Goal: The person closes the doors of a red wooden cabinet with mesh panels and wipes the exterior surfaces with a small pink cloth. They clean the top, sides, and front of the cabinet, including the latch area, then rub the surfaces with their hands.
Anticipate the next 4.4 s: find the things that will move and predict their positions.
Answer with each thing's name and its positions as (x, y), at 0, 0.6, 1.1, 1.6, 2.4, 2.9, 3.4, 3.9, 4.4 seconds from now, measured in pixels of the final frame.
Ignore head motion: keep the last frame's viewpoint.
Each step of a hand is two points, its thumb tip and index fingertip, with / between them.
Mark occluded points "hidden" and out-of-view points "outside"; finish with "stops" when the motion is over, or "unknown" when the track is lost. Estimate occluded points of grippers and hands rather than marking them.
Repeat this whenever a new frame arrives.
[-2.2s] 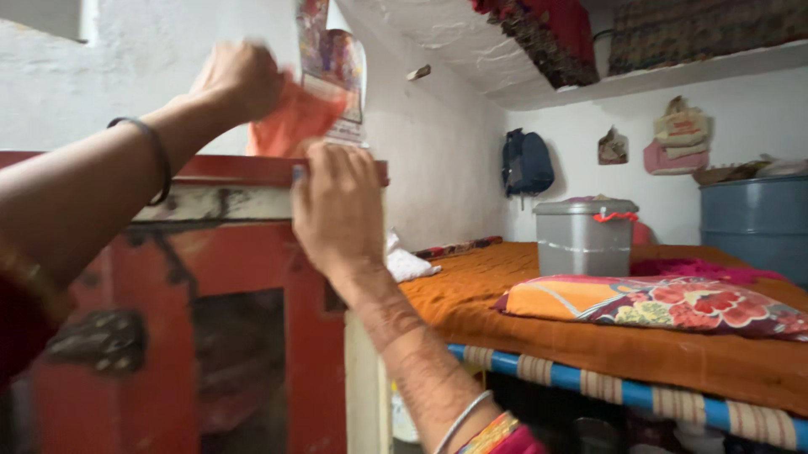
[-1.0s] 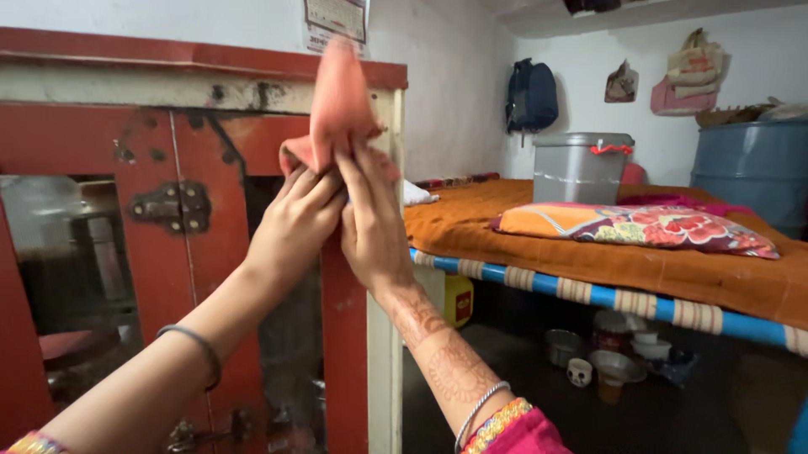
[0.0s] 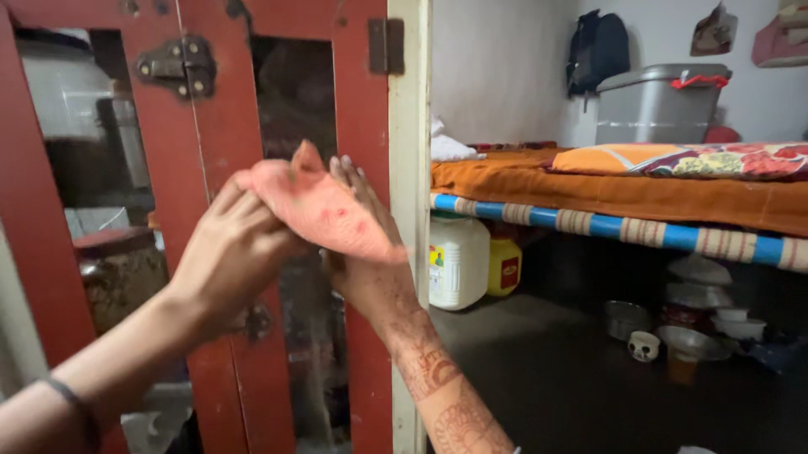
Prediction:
small pink cloth: (316, 206) (227, 296) (175, 124) (169, 296) (63, 302) (138, 366) (135, 297) (152, 307) (132, 264)
left hand: (283, 237)/(308, 208) (281, 329)/(283, 291) (188, 174)/(205, 126) (177, 315)/(201, 274) (84, 316)/(96, 315) (160, 359)/(137, 364) (100, 254)/(88, 267) (156, 349)/(154, 303) (97, 291)/(95, 268)
right hand: (328, 246)/(344, 161) (321, 324)/(282, 236) (270, 321)/(281, 235) (231, 316)/(238, 230) (207, 374)/(204, 281) (213, 355)/(209, 337) (209, 348)/(212, 324) (201, 345)/(179, 288) (176, 300)/(184, 276)

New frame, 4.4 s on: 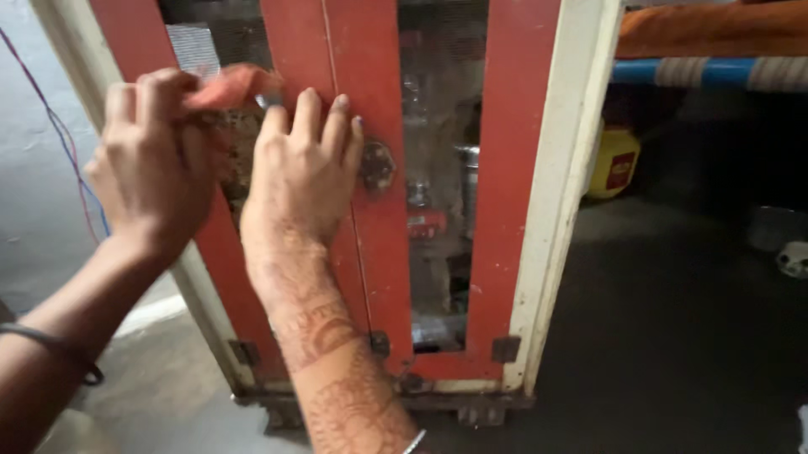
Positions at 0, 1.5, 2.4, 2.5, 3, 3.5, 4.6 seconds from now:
small pink cloth: (225, 96) (166, 207) (194, 318) (196, 326) (195, 355) (238, 406) (220, 444)
left hand: (190, 126)/(185, 95) (216, 261)/(130, 194) (249, 363)/(180, 325) (250, 366)/(185, 336) (249, 377)/(187, 367) (265, 399)/(242, 422) (226, 432)/(229, 448)
right hand: (277, 147)/(284, 118) (301, 261)/(274, 168) (337, 432)/(293, 367) (338, 444)/(292, 383) outside/(310, 411) outside/(307, 405) (242, 446)/(243, 417)

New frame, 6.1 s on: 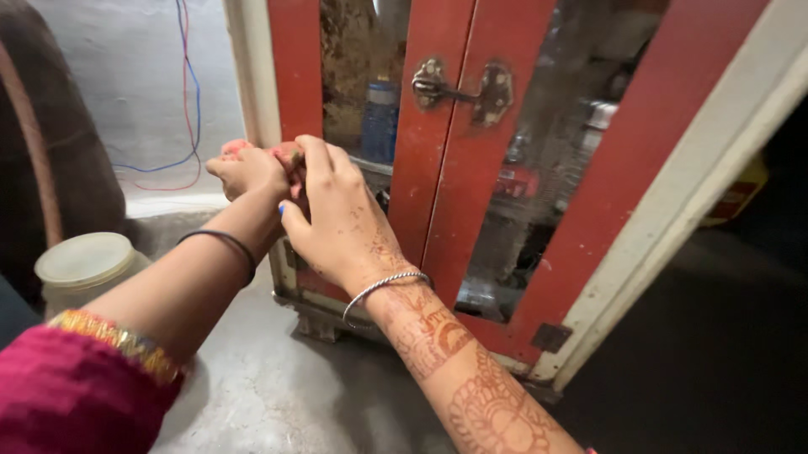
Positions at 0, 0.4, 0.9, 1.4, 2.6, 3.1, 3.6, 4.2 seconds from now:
small pink cloth: (268, 159) (268, 59) (260, 155) (265, 147) (263, 131) (266, 164) (267, 203) (283, 260)
left hand: (243, 151)/(250, 151) (265, 66)/(245, 42) (275, 201)/(272, 161) (274, 180)/(278, 164) (281, 167)/(265, 133) (289, 204)/(275, 174) (291, 233)/(260, 208) (282, 297)/(282, 265)
right hand: (290, 207)/(294, 150) (316, 162)/(319, 100) (305, 199)/(293, 149) (291, 160)/(285, 108) (294, 193)/(272, 145) (287, 225)/(273, 177) (276, 247)/(271, 204) (295, 300)/(286, 263)

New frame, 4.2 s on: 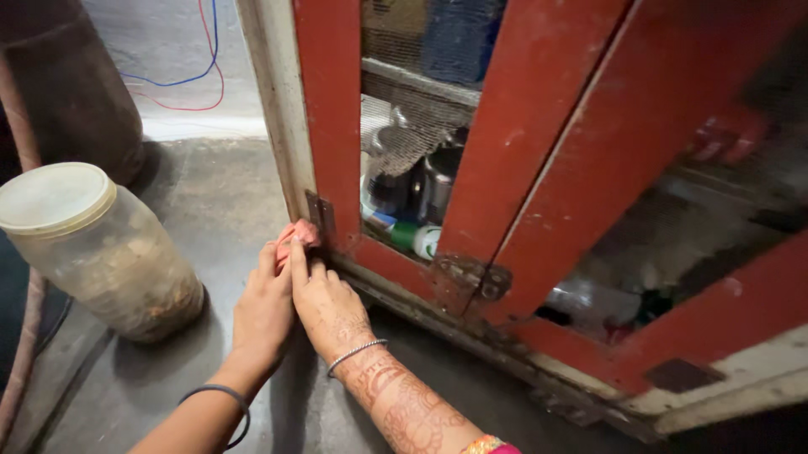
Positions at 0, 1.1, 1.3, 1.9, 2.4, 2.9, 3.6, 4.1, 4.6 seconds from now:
small pink cloth: (298, 237) outside outside (264, 42) outside outside (259, 142) outside outside
left hand: (294, 288)/(297, 244) (248, 21)/outside outside (279, 128)/(283, 28) outside (241, 67)/outside outside outside outside
right hand: (312, 293)/(302, 243) outside outside (303, 55)/outside (278, 8)/outside (290, 60)/outside (269, 3)/outside unknown

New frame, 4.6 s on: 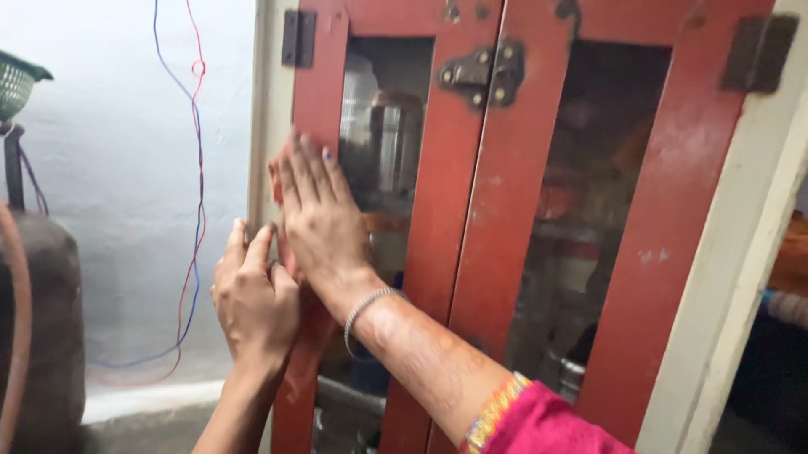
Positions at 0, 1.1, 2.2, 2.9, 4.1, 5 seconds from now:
small pink cloth: (290, 246) (292, 211) (314, 99) (333, 75) (259, 167) (272, 220)
left hand: (274, 265)/(265, 230) (247, 234)/(248, 196) (289, 153)/(253, 97) (298, 158)/(263, 110) (258, 181)/(237, 135) (283, 256)/(281, 244)
right hand: (294, 206)/(287, 151) (288, 137)/(271, 98) outside outside (306, 216)/(310, 151) (301, 402)/(320, 338)

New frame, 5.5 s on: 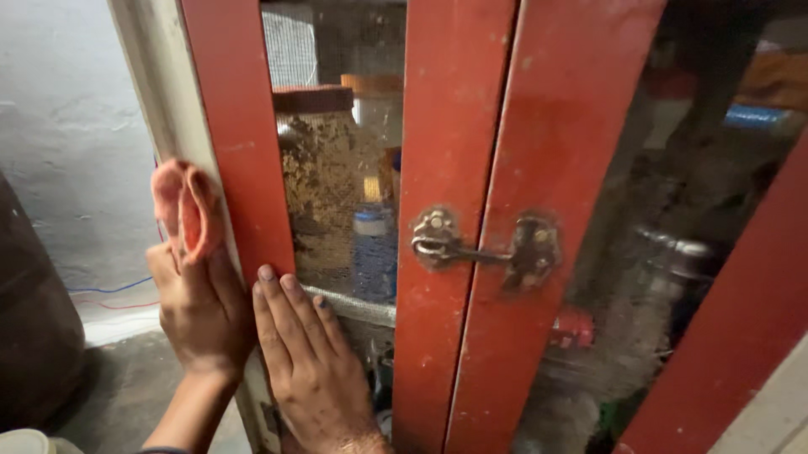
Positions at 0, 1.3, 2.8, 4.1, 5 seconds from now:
small pink cloth: (187, 209) (233, 381) outside outside outside
left hand: (219, 242)/(198, 192) (263, 398)/(246, 377) outside outside outside
right hand: (274, 342)/(263, 284) outside/(289, 421) outside outside outside

